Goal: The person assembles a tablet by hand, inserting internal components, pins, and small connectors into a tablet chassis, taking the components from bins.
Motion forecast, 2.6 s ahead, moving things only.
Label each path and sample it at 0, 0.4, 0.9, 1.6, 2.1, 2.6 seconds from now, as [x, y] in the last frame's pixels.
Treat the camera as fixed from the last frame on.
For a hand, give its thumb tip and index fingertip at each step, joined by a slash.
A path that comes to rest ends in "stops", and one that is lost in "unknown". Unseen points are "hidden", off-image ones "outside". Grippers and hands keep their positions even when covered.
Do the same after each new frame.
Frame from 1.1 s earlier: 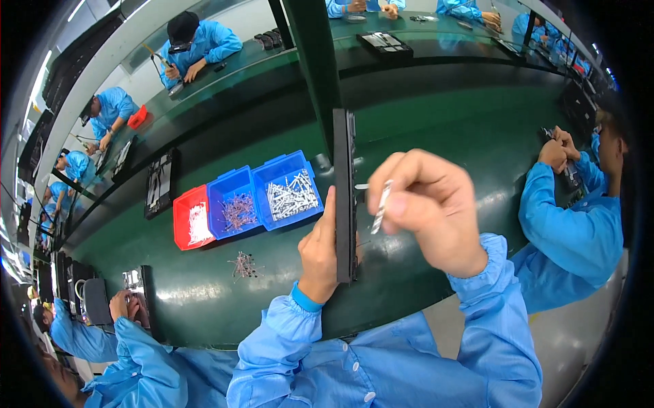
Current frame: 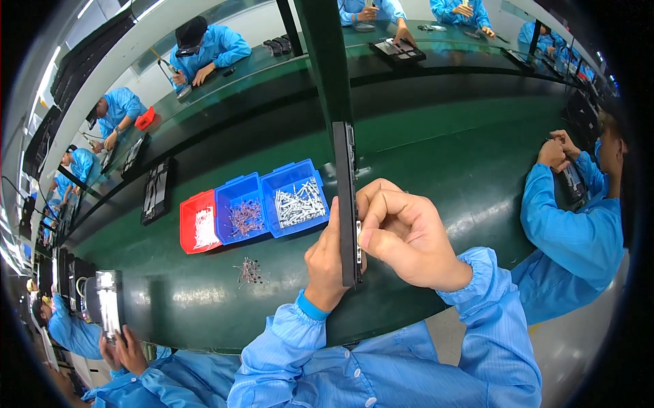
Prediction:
left hand: [357, 236]/[338, 206] [358, 239]/[339, 205] [358, 237]/[337, 203] [367, 240]/[350, 223] [364, 238]/[352, 232] [366, 254]/[362, 243]
right hand: [361, 243]/[368, 240] [365, 241]/[370, 240] [371, 228]/[370, 221] [368, 244]/[364, 207] [367, 259]/[361, 200] [446, 207]/[436, 190]

